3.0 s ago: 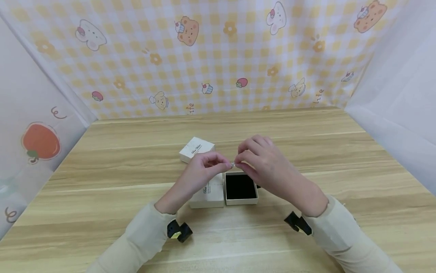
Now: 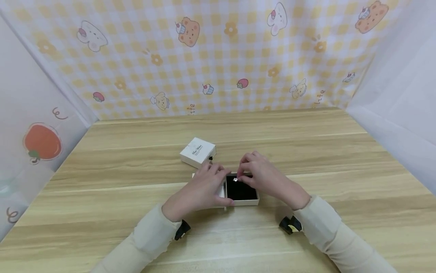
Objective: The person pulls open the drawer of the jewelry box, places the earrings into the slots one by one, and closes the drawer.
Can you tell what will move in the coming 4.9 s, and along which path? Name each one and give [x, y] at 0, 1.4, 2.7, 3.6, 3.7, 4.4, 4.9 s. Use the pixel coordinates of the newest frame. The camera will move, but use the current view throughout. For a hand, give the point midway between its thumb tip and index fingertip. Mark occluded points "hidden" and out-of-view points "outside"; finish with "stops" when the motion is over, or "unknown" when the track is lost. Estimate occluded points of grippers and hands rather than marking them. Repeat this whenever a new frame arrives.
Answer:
right hand: [236, 181] [237, 182] [237, 184] [238, 183] [238, 182] [260, 162] [273, 163]

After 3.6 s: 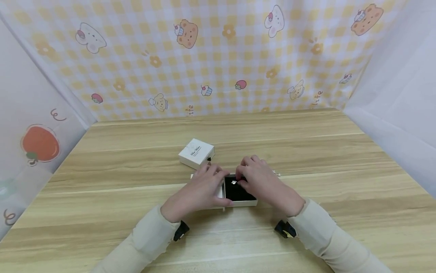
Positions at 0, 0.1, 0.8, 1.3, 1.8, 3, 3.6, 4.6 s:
left hand: [230, 189] [229, 189] [229, 189] [229, 189] [229, 189] [229, 189] [231, 182] [237, 177]
right hand: [237, 183] [237, 183] [258, 163] [271, 163] [273, 169] [274, 170] [267, 167] [243, 175]

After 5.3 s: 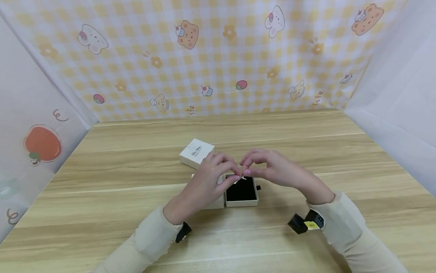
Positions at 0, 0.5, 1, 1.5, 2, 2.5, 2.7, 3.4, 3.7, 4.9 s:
small silver stud earring: [243, 177] [243, 177] [242, 174] [238, 171] [234, 167] [234, 166] [233, 167] [234, 167] [235, 168] [237, 173]
left hand: [237, 179] [237, 180] [235, 178] [233, 172] [229, 169] [229, 169] [228, 170] [229, 171] stops
right hand: [242, 176] [241, 176] [240, 172] [241, 166] [237, 169] [236, 168] [235, 168] [235, 168] [237, 170] [241, 174]

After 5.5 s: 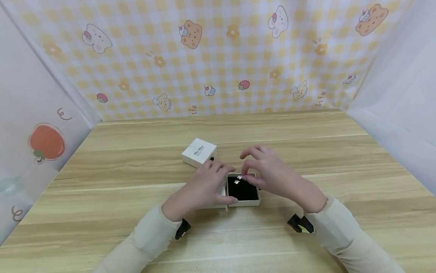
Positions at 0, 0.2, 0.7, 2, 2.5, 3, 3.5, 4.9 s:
small silver stud earring: [239, 177] [238, 180] [237, 188] [237, 195] stops
right hand: [242, 178] [241, 181] [239, 188] [239, 195] [240, 194] [237, 194] stops

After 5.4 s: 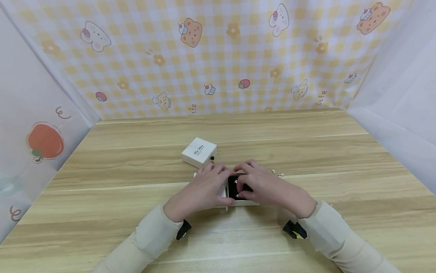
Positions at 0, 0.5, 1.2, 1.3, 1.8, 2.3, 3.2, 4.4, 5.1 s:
white jewelry box sleeve: [222, 192] [222, 192] [222, 192] [222, 192] [222, 192] [222, 192] [212, 189] stops
right hand: [238, 195] [240, 189] [244, 185] [244, 186] [249, 187] stops

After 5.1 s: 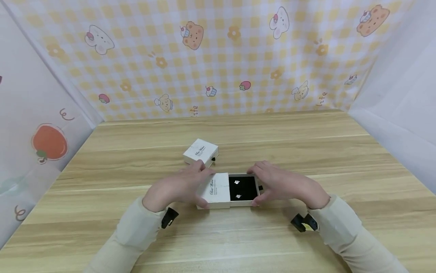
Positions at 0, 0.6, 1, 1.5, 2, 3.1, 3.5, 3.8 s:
right hand: [248, 189] [248, 189] [248, 189] [246, 188] [245, 188] [235, 188] stops

